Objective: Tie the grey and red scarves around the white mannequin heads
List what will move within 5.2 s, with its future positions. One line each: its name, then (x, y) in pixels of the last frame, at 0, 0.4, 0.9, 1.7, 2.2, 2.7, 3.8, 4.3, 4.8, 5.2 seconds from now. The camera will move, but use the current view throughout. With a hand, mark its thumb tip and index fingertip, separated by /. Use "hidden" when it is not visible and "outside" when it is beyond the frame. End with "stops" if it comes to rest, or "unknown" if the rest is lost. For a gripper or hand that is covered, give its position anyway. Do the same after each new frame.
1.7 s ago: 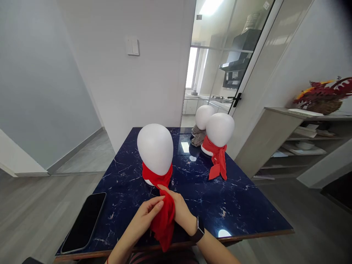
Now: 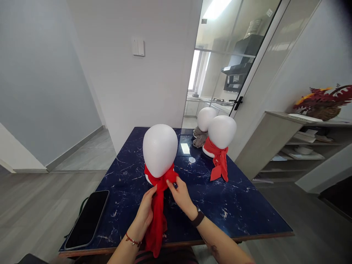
white foam mannequin head: (160, 152) (160, 152) (160, 152) (160, 152) (160, 152) (160, 152) (160, 154) (159, 153) (214, 156) (267, 170)
bright red scarf: (159, 199) (159, 198) (161, 195) (160, 183) (157, 181) (154, 193) (153, 204) (154, 201) (199, 199) (251, 217)
left hand: (159, 187)/(159, 186) (156, 189)/(157, 181) (160, 189)/(156, 187) (151, 192)/(149, 189) (134, 195)/(138, 195) (154, 183)/(154, 178) (146, 173)/(148, 168) (145, 168)/(147, 164) (192, 176)/(194, 167) (242, 189)/(242, 178)
right hand: (169, 180)/(168, 180) (164, 194)/(163, 184) (169, 188)/(170, 174) (172, 175)/(171, 173) (174, 170)/(173, 168) (152, 205)/(154, 203) (172, 174)/(171, 165) (174, 167)/(173, 162) (218, 176)/(213, 168) (271, 187)/(260, 183)

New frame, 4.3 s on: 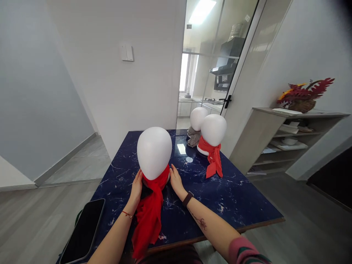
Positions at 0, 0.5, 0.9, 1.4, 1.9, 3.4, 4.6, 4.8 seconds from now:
white foam mannequin head: (154, 155) (206, 154) (255, 162) (239, 153) stops
bright red scarf: (152, 204) (196, 197) (245, 209) (241, 194) (244, 196) stops
left hand: (141, 172)/(143, 167) (187, 175)/(189, 167) (236, 183)/(235, 172) (226, 171)/(223, 163) (168, 172)/(170, 166) (165, 194)/(167, 189) (161, 201)/(163, 199) (162, 202)/(163, 198)
right hand: (170, 168)/(169, 164) (212, 172)/(207, 166) (261, 178)/(251, 175) (245, 166)/(238, 165) (192, 180)/(191, 176) (164, 186)/(161, 186) (162, 195)/(159, 194) (162, 195)/(159, 194)

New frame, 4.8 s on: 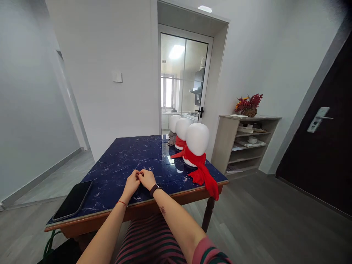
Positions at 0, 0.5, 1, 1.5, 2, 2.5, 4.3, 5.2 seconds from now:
white foam mannequin head: (197, 142) (197, 142) (197, 142) (197, 142) (197, 142) (197, 142) (165, 143) (144, 139)
bright red scarf: (201, 170) (201, 170) (201, 168) (195, 167) (194, 169) (199, 172) (169, 173) (150, 169)
left hand: (140, 179)/(141, 176) (139, 175)/(138, 172) (139, 175)/(139, 173) (169, 182)/(173, 176) (155, 180)/(159, 175) (155, 182)/(159, 179) (157, 163)/(155, 151) (138, 157)/(138, 151)
right hand: (141, 175)/(138, 175) (160, 163)/(158, 162) (204, 178)/(211, 171) (187, 175)/(187, 173) (196, 169)/(205, 162) (197, 185)/(197, 177) unknown

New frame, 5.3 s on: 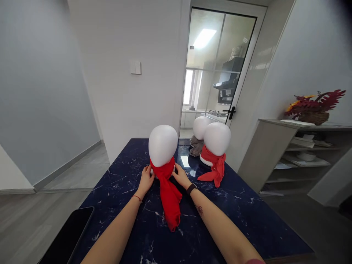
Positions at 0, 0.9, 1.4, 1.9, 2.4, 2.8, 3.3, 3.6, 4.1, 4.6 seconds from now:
left hand: (154, 172)/(154, 164) (159, 175)/(157, 166) (154, 174)/(155, 166) (164, 183)/(172, 179) (163, 180)/(168, 179) (168, 184)/(171, 182) (167, 183)/(169, 179) (166, 186)/(170, 178) (162, 182)/(163, 180) (155, 181)/(159, 179)
right hand: (172, 173)/(171, 163) (173, 170)/(175, 158) (175, 170)/(174, 160) (172, 171)/(171, 174) (174, 170)/(175, 176) (174, 169)/(175, 177) (174, 170)/(175, 177) (174, 170)/(175, 177) (178, 167)/(178, 174) (185, 164)/(182, 170)

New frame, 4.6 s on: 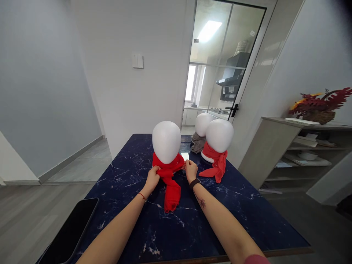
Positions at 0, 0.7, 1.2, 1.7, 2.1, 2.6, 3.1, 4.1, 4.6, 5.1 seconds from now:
bright red scarf: (170, 180) (170, 180) (170, 180) (171, 181) (163, 178) (161, 178) (158, 170) (159, 170) (155, 167) (163, 173)
left hand: (158, 175)/(162, 174) (155, 173)/(159, 170) (148, 168)/(147, 164) (167, 174)/(164, 176) (146, 169)/(147, 172) (150, 170)/(151, 163) (152, 168)/(153, 158) (155, 170)/(158, 169) (169, 174)/(171, 176) (154, 171)/(160, 166)
right hand: (187, 160)/(184, 165) (189, 160)/(185, 163) (191, 159)/(187, 160) (183, 167)/(185, 155) (192, 164)/(190, 156) (182, 165)/(180, 163) (188, 162)/(190, 155) (180, 164)/(176, 162) (175, 167)/(173, 165) (181, 166)/(180, 168)

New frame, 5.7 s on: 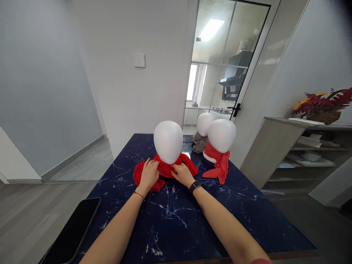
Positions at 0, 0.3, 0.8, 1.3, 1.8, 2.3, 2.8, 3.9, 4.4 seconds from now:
bright red scarf: (163, 171) (159, 168) (165, 175) (165, 181) (164, 179) (163, 180) (158, 179) (157, 167) (167, 150)
left hand: (155, 170)/(161, 165) (172, 181)/(174, 181) (160, 171)/(164, 160) (168, 175)/(166, 175) (154, 169)/(153, 166) (158, 173)/(153, 165) (158, 174)/(153, 164) (161, 177)/(158, 165) (165, 150)/(163, 143)
right hand: (173, 171)/(170, 166) (172, 171)/(171, 168) (173, 172)/(171, 171) (173, 169)/(172, 170) (176, 166)/(176, 167) (176, 166)/(176, 161) (163, 162)/(173, 158) unknown

